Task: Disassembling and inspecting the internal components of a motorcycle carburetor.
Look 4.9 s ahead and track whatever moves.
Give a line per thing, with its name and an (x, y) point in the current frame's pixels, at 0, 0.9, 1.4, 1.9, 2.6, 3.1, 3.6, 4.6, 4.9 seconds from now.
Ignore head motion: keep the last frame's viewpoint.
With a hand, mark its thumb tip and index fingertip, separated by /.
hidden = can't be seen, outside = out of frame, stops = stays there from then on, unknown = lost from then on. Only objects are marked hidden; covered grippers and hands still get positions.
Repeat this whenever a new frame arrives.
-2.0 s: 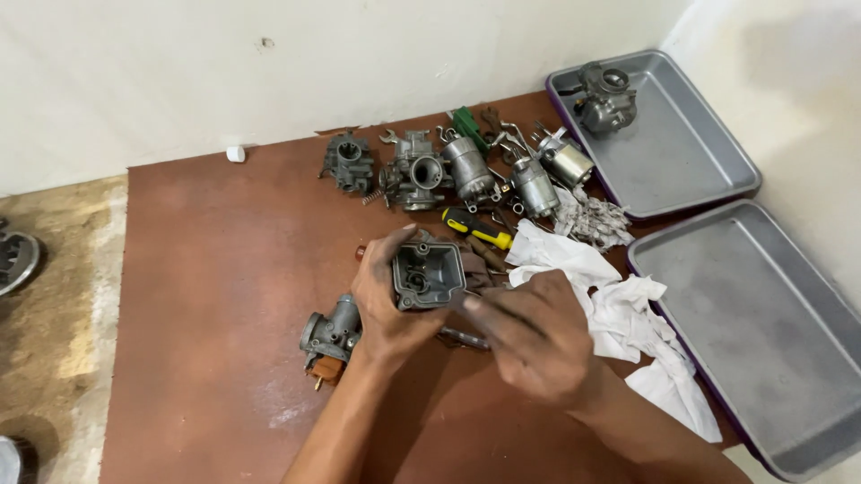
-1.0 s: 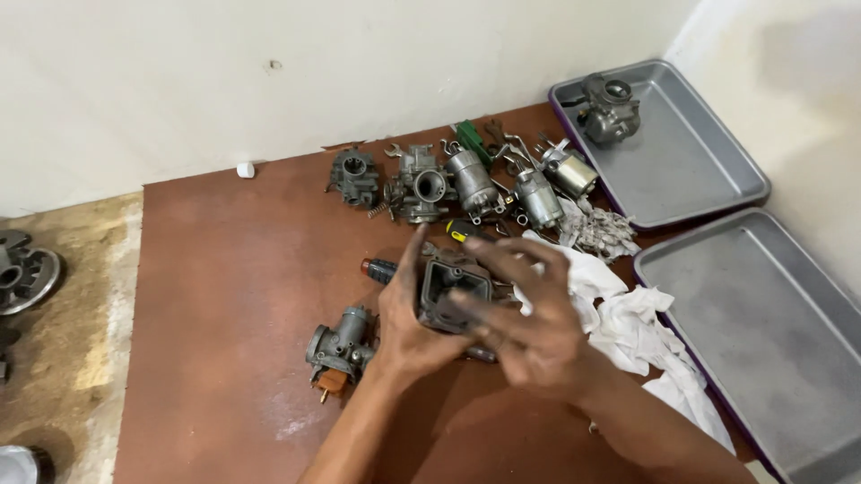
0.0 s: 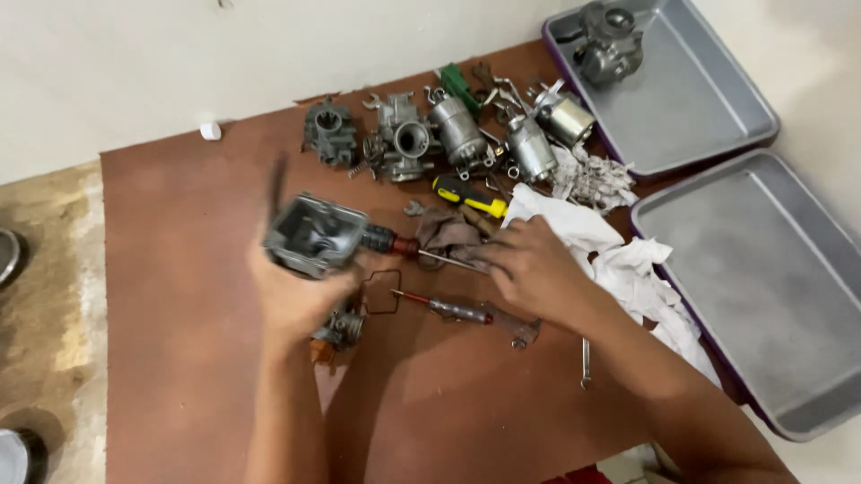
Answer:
gray carburetor float bowl: (316, 237) (303, 242) (304, 239) (332, 268) (357, 273) (371, 279) (375, 284) (390, 306) (406, 321)
wooden-handled pick tool: (483, 225) (483, 225) (483, 225) (502, 219) (540, 207) (554, 329) (540, 352) (549, 315) (598, 354)
small dark sandpaper piece: (467, 254) (447, 287) (447, 287) (447, 287) (447, 287) hidden hidden hidden hidden
crumpled white tissue: (562, 222) (562, 222) (562, 222) (544, 213) (488, 242) (539, 218) stops
left hand: (378, 267)/(313, 173) (364, 262)/(255, 162) (343, 261)/(258, 160) (371, 305)/(303, 171) (378, 300)/(365, 193) (394, 318)/(380, 198) (401, 329)/(388, 199) (422, 349)/(423, 232) (426, 363)/(442, 240)
right hand: (486, 261)/(477, 258) (501, 266)/(485, 250) (530, 303)/(515, 291) (497, 246)/(502, 236) (510, 220)/(508, 221) (474, 306)/(498, 295) (463, 319)/(493, 313) (472, 299)/(492, 302) (496, 327)/(532, 324)

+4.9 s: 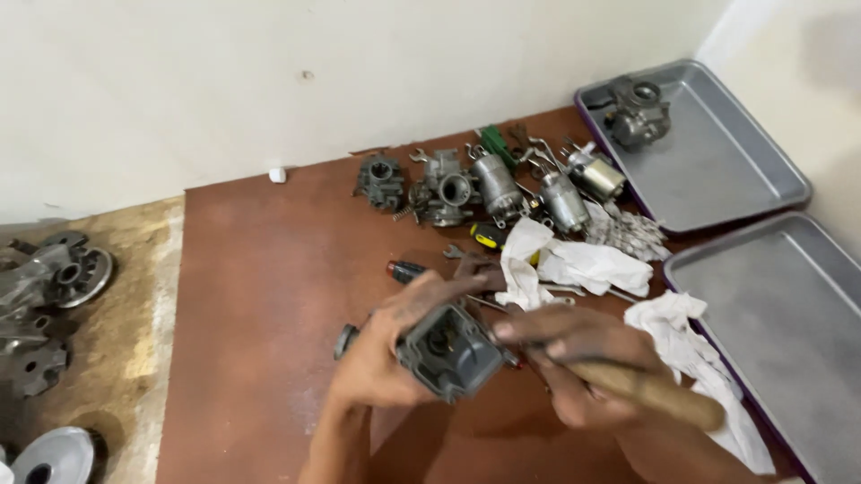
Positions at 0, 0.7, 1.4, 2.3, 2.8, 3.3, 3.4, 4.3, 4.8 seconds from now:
gray carburetor float bowl: (451, 351) (448, 353) (448, 329) (456, 321) (451, 316) (448, 308) (439, 302) stops
wooden-handled pick tool: (626, 384) (621, 401) (587, 335) (547, 333) (540, 370) (536, 369) (541, 369) (556, 365) (583, 371)
left hand: (467, 391)/(484, 280) (458, 385)/(479, 281) (455, 356)/(466, 259) (465, 356)/(469, 248) (460, 356)/(472, 253) (457, 353)/(465, 242) (455, 342)/(446, 235) (456, 337)/(446, 234) (452, 343)/(447, 238)
right hand: (531, 360)/(564, 353) (520, 360)/(554, 362) (510, 327)/(532, 319) (482, 314)/(479, 328) (472, 351)/(480, 350) (471, 351)/(483, 360) (480, 354)/(502, 366) (488, 350)/(503, 350) (511, 340)/(536, 357)

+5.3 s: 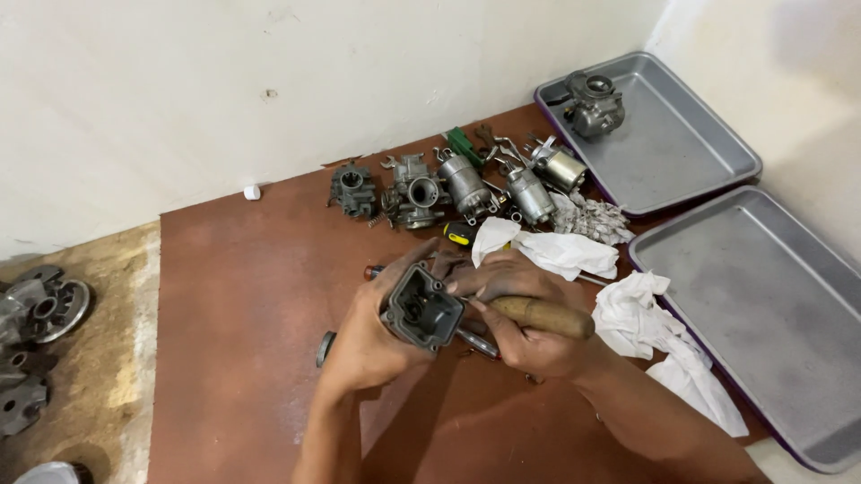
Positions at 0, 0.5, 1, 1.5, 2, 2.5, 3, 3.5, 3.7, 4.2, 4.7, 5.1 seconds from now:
gray carburetor float bowl: (422, 308) (273, 272) (342, 283) (352, 289) (355, 292) (364, 293) (387, 312) (387, 329) (387, 331) (386, 335) (388, 342) (388, 345)
thin black rubber gasket: hidden (389, 330) (389, 330) (399, 312) (409, 291) (421, 268) (379, 284) (384, 301) (380, 314) (375, 328) (380, 339) (379, 343)
wooden-handled pick tool: (527, 312) (454, 361) (425, 380) (435, 386) stops
small red and clear tester screwdriver: (475, 342) (445, 322) (436, 370) stops
left hand: (436, 350)/(436, 244) (338, 278)/(267, 227) (378, 306)/(318, 211) (381, 321)/(347, 229) (389, 326)/(347, 223) (410, 323)/(361, 221) (416, 374)/(412, 272) (406, 389)/(409, 319) (399, 393)/(409, 318) (402, 399)/(419, 299) (395, 413)/(417, 320) (390, 412)/(412, 330)
right hand: (471, 300)/(478, 307) (499, 351)/(489, 336) (461, 370)/(466, 369) (408, 372)/(402, 328) (421, 336)/(408, 319) (465, 264)/(457, 253) (426, 285)/(407, 302) (438, 320)/(426, 326) (438, 325)/(423, 334) (434, 326)/(424, 342) (431, 342)/(420, 348) (432, 340)/(422, 350)

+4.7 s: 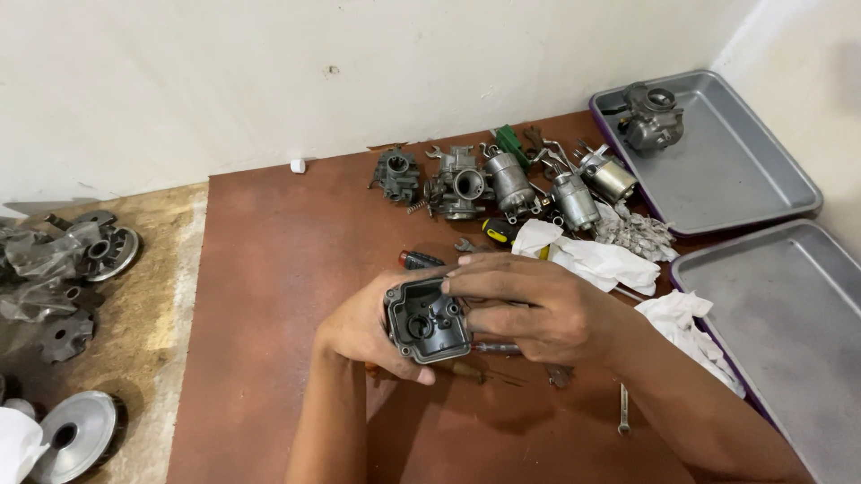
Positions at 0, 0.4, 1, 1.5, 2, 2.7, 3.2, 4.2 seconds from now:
left hand: (429, 390)/(459, 303) (423, 389)/(451, 313) (428, 393)/(458, 311) (411, 354)/(473, 262) (359, 259)/(463, 258) (398, 299)/(475, 253) (416, 283)/(451, 251) (425, 294)/(468, 237)
right hand: (478, 323)/(468, 327) (480, 321)/(469, 330) (476, 327)/(473, 315) (494, 318)/(471, 323) (486, 318)/(471, 319) (487, 314)/(476, 313) (477, 312)/(466, 308) (469, 321)/(462, 314)

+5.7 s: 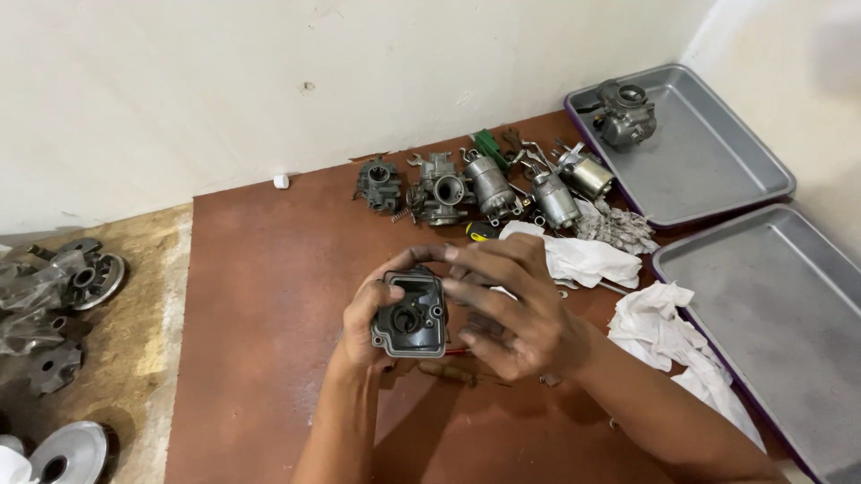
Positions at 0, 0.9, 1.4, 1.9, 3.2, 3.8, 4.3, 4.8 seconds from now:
gray carburetor float bowl: (410, 317) (412, 320) (425, 320) (432, 316) (453, 292) (460, 277) (453, 271) (455, 271)
thin black rubber gasket: (413, 307) (415, 310) (427, 312) (433, 308) (452, 290) (460, 274) stops
left hand: (403, 298)/(440, 253) (392, 286)/(439, 245) (409, 292)/(439, 247) (389, 277)/(436, 244) (434, 326)/(444, 259) (370, 269)/(457, 237) (360, 251)/(437, 239) (367, 260)/(440, 240)
right hand: (459, 329)/(433, 296) (467, 315)/(435, 280) (460, 283)/(439, 273) (463, 274)/(448, 261) (472, 266)/(475, 255) (486, 252)/(488, 241) (498, 248)/(485, 237) (485, 246)/(486, 243)

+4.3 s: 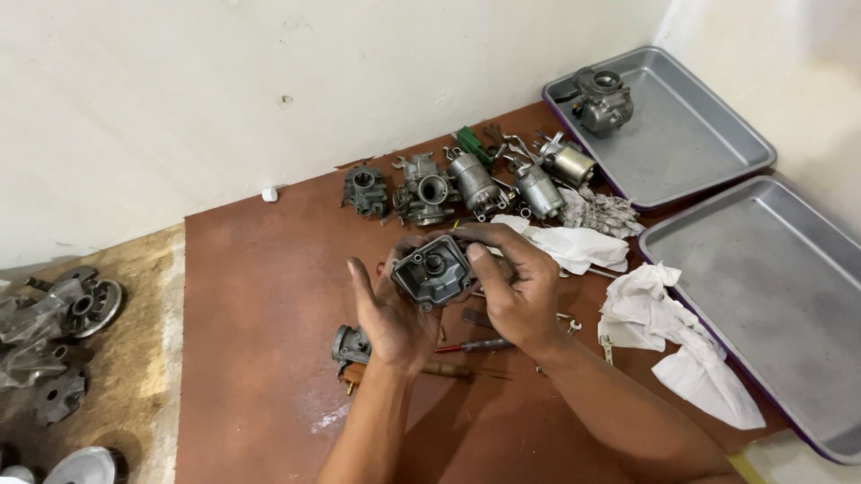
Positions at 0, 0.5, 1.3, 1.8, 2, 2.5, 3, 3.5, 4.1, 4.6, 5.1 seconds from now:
gray carburetor float bowl: (435, 272) (434, 272) (430, 274) (431, 273) (429, 270) (425, 261) (426, 264) (436, 273) (445, 283) (450, 285) (452, 286)
thin black rubber gasket: (435, 269) (436, 269) (436, 273) (442, 275) (438, 270) (426, 261) (429, 264) (437, 272) (445, 280) (452, 283) (453, 284)
left hand: (342, 259)/(417, 241) (348, 267)/(420, 242) (368, 274)/(417, 248) (376, 276)/(418, 249) (366, 273)/(422, 248) (364, 273)/(413, 244) (367, 276)/(409, 251) (372, 272)/(420, 250) (425, 281)/(436, 246) (412, 267)/(440, 243) (402, 264)/(438, 246)
right hand: (475, 245)/(461, 235) (461, 244)/(461, 241) (443, 259)/(435, 240) (443, 265)/(441, 262) (443, 273)/(440, 261) (488, 241)/(492, 251) (449, 269)/(430, 263) (440, 261)/(437, 257) (459, 261)/(449, 257) (462, 263)/(453, 258) (456, 269)/(446, 258)

